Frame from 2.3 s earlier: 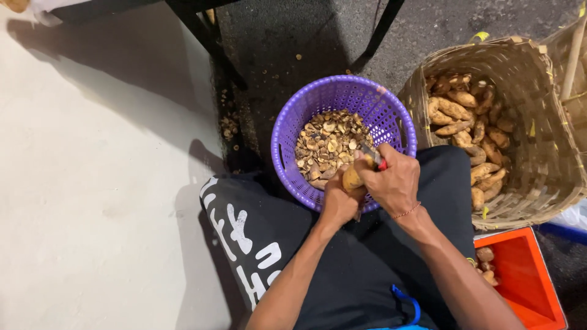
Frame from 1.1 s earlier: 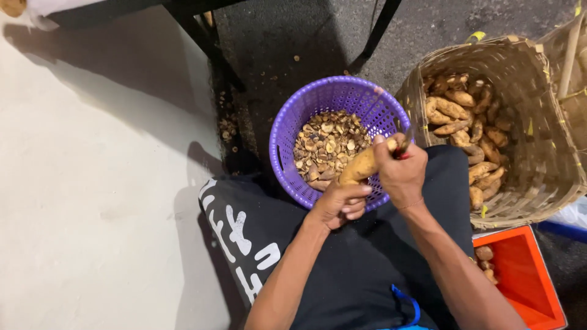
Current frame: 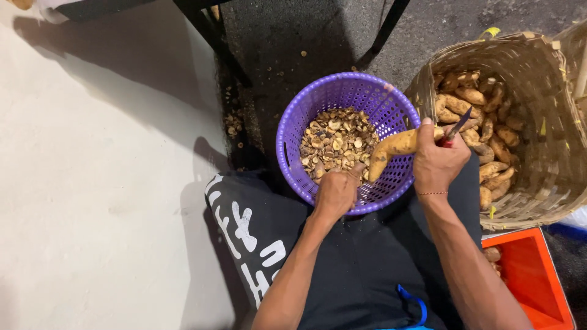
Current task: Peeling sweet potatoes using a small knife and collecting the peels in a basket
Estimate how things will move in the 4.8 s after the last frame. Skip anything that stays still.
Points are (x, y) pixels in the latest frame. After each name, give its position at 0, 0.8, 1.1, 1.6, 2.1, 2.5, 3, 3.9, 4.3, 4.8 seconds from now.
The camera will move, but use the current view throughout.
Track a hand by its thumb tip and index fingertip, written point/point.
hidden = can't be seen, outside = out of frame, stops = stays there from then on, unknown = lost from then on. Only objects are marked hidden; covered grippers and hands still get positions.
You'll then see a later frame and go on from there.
small red-handled knife: (451, 135) (394, 161) (404, 146) (406, 154) (410, 154) (399, 154) (399, 155) (404, 169) (392, 178) (393, 179)
long curved sweet potato: (396, 147) (368, 168) (373, 169) (367, 168) (365, 172) (362, 185) (369, 196) (368, 207) (366, 214) (367, 215)
left hand: (362, 163)/(358, 203) (370, 185)/(365, 168) (366, 187)/(365, 164) (349, 173)/(358, 159) (376, 185)/(368, 168) (367, 172)/(379, 182) (370, 174)/(382, 193) (390, 190)/(387, 199) (389, 193)/(386, 205) (392, 195)/(390, 206)
right hand: (429, 122)/(427, 142) (367, 158)/(378, 153) (388, 142)/(393, 162) (381, 158)/(378, 157) (380, 149)/(377, 155) (372, 155)/(370, 145) (379, 156)/(380, 161) (398, 168)/(405, 171) (391, 173)/(401, 180) (392, 172)/(402, 180)

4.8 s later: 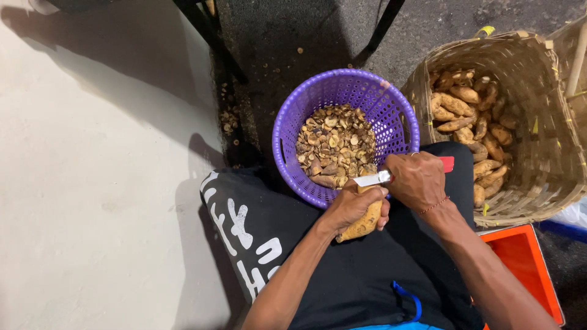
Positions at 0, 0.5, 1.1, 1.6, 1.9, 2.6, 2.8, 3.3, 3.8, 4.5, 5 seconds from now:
small red-handled knife: (391, 176) (428, 157) (388, 183) (401, 173) (414, 174) (401, 172) (416, 173) (390, 189) (394, 187) (384, 167) (426, 150)
long curved sweet potato: (365, 211) (367, 211) (364, 198) (367, 194) (367, 189) (365, 191) (360, 186) (364, 203) (365, 204) (340, 159) (367, 158)
left hand: (389, 191)/(388, 203) (390, 204)/(384, 216) (379, 198)/(376, 193) (382, 201)/(378, 193) (375, 191)/(366, 182) (381, 194)/(367, 184) (382, 198)/(374, 186) (381, 207)/(381, 197) (383, 217)/(383, 209) (349, 156)/(328, 144) (321, 156)/(349, 153)
right hand: (390, 169)/(400, 177) (420, 160)/(431, 159) (388, 178)/(399, 183) (398, 172)/(411, 174) (409, 178)/(420, 177) (401, 177)/(409, 179) (410, 178)/(419, 181) (390, 188)/(396, 188) (391, 186)/(401, 184) (364, 171)/(366, 172) (394, 142)/(394, 139)

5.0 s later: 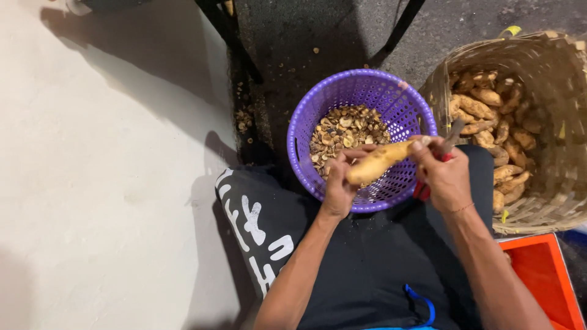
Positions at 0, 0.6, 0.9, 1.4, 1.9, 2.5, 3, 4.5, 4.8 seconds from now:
small red-handled knife: (445, 153) (428, 155) (412, 170) (399, 178) (407, 180) (435, 163) (389, 188) (401, 188) (413, 182)
long curved sweet potato: (382, 159) (366, 196) (370, 201) (371, 211) (374, 215) (361, 218) (363, 216) (353, 213) (363, 212)
left hand: (336, 157)/(364, 155) (389, 185)/(383, 188) (391, 190)/(382, 196) (393, 196)/(386, 198) (399, 207)/(388, 215) (383, 211)/(374, 216) (380, 202)/(376, 203) (375, 209)/(373, 209) (384, 204)/(378, 203)
right hand: (411, 144)/(411, 141) (399, 151)/(406, 165) (398, 159)/(415, 175) (396, 177)/(408, 179) (403, 174)/(412, 179) (431, 165)/(438, 166) (389, 187)/(400, 191) (391, 184)/(398, 190) (403, 180)/(413, 193)

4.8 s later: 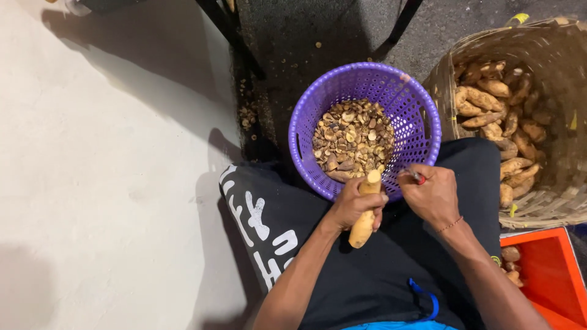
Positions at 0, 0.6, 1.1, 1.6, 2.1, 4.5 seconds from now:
small red-handled knife: (417, 177) (408, 187) (447, 178) (463, 179) (545, 205) (503, 191)
long curved sweet potato: (367, 208) (373, 202) (383, 186) (395, 191) (536, 137) hidden
left hand: (388, 199)/(382, 199) (385, 198)/(381, 179) (387, 200)/(390, 171) (376, 193)/(385, 180) (338, 165)/(352, 180) unknown
right hand: (408, 175)/(417, 188) (379, 191)/(379, 173) (406, 178)/(404, 160) (425, 185)/(419, 167) (569, 167)/(561, 175) (493, 181)/(495, 185)

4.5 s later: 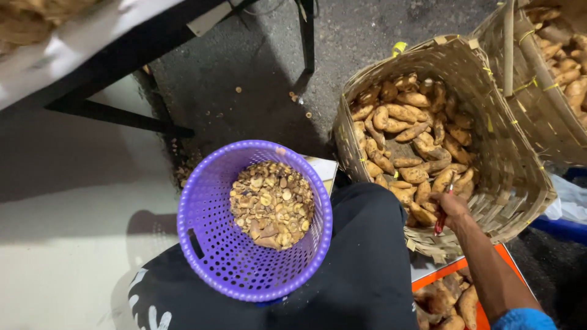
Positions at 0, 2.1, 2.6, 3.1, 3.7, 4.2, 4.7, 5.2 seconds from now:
small red-handled knife: (444, 205) (377, 229) (289, 284) (276, 267) (270, 269) (278, 244) (279, 238) (274, 248)
dirt-covered tapered sweet potato: hidden (343, 194) (244, 252) (250, 275) (252, 269) (266, 272) (255, 263) (261, 265)
right hand: (432, 196)/(436, 200) (353, 233)/(352, 183) (266, 287)/(257, 273) (252, 278)/(258, 256) (240, 274)/(250, 269) (256, 239)/(273, 264) (251, 250)/(258, 231) (253, 251)/(261, 240)

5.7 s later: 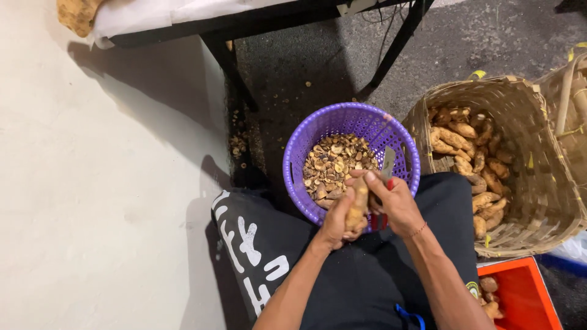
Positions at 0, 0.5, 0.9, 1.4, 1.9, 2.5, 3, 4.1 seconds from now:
dirt-covered tapered sweet potato: (357, 207) (363, 199) (357, 195) (356, 207) (369, 202) (368, 201) (360, 201) (361, 203)
left hand: (353, 189)/(365, 211) (368, 198)/(366, 193) (342, 179)/(353, 203) (347, 190)/(364, 210) (356, 191)/(365, 212) (362, 193)/(366, 212) (343, 187)/(362, 210) (356, 194)/(367, 195)
right hand: (363, 169)/(355, 182) (370, 166)/(367, 176) (353, 182)/(361, 179) (358, 172)/(354, 174) (374, 170)/(371, 177) (378, 170)/(380, 190) (365, 174)/(365, 185) (370, 184)/(367, 186)

